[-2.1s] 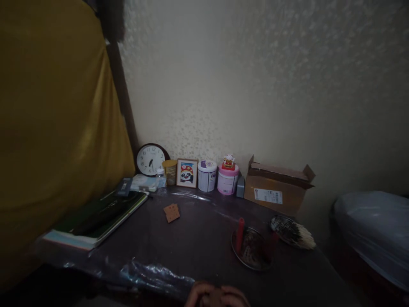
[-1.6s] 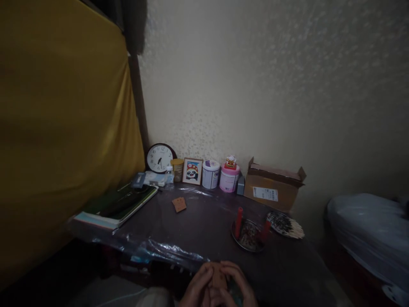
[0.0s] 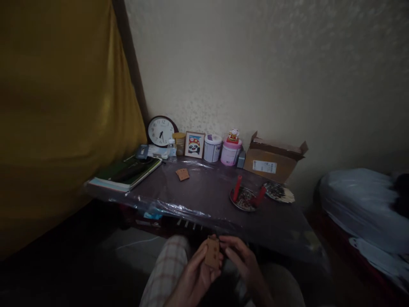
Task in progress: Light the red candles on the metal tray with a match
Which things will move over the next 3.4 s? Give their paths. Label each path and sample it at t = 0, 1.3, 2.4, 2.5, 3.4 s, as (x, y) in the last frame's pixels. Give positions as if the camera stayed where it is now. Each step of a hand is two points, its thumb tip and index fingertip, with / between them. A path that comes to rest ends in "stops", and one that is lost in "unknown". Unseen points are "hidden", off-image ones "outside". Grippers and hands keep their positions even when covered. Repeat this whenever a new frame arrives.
brown cardboard matchbox: (213, 253) (213, 274) (216, 283) (215, 283) (217, 278)
left hand: (207, 246)/(214, 240) (208, 263)/(219, 261) (210, 272)/(221, 258) (211, 272)/(220, 256) (210, 266)/(215, 248)
right hand: (225, 249)/(221, 242) (225, 249)/(222, 253) (222, 262)/(223, 267) (223, 263)/(224, 269) (233, 255)/(226, 261)

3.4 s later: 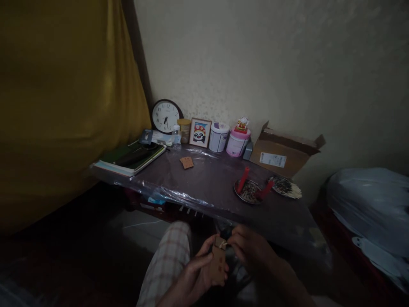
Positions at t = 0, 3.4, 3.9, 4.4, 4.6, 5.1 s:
brown cardboard matchbox: (218, 264) hidden hidden (225, 250) (223, 251) (216, 232)

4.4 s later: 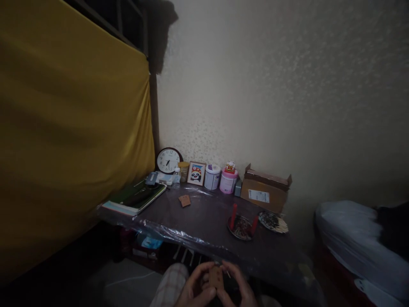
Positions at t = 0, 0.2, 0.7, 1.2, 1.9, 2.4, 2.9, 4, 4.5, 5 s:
brown cardboard matchbox: (216, 278) (215, 278) (208, 259) (212, 258) (215, 251) (214, 248) (214, 247) (216, 245) stops
wooden matchstick: hidden hidden hidden (236, 252) (222, 251) (222, 249) (221, 248) (223, 243) (237, 243) (224, 243)
left hand: (212, 290)/(215, 266) (212, 289)/(214, 268) (204, 263)/(209, 255) (209, 260)/(212, 253) (213, 253)/(215, 248) (213, 251)/(213, 247) (213, 250)/(213, 245) (212, 246)/(214, 242) stops

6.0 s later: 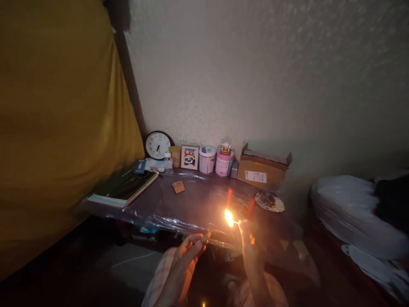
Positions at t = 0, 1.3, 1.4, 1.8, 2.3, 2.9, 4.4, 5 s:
brown cardboard matchbox: (204, 238) (202, 242) (202, 242) (202, 243) (202, 242) (203, 241) (197, 248) (197, 244)
wooden matchstick: hidden (236, 218) (236, 217) (236, 216) (234, 212) (234, 211) (243, 196) (239, 190)
left hand: (200, 244)/(200, 236) (198, 244)/(202, 241) (198, 243)/(203, 241) (198, 244)/(203, 241) (199, 243)/(203, 241) (199, 242)/(203, 240) (195, 249)/(196, 247) (194, 244)/(195, 244)

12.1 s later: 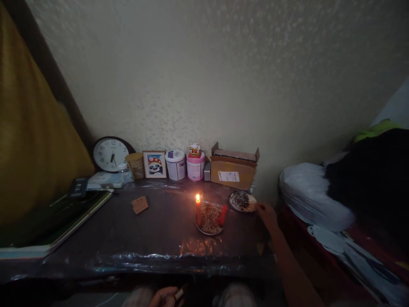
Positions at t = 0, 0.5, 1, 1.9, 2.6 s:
right hand: (254, 204)/(255, 204) (256, 208)/(253, 209) (170, 280)/(169, 279) (177, 283)/(175, 269) (175, 289)/(173, 274)

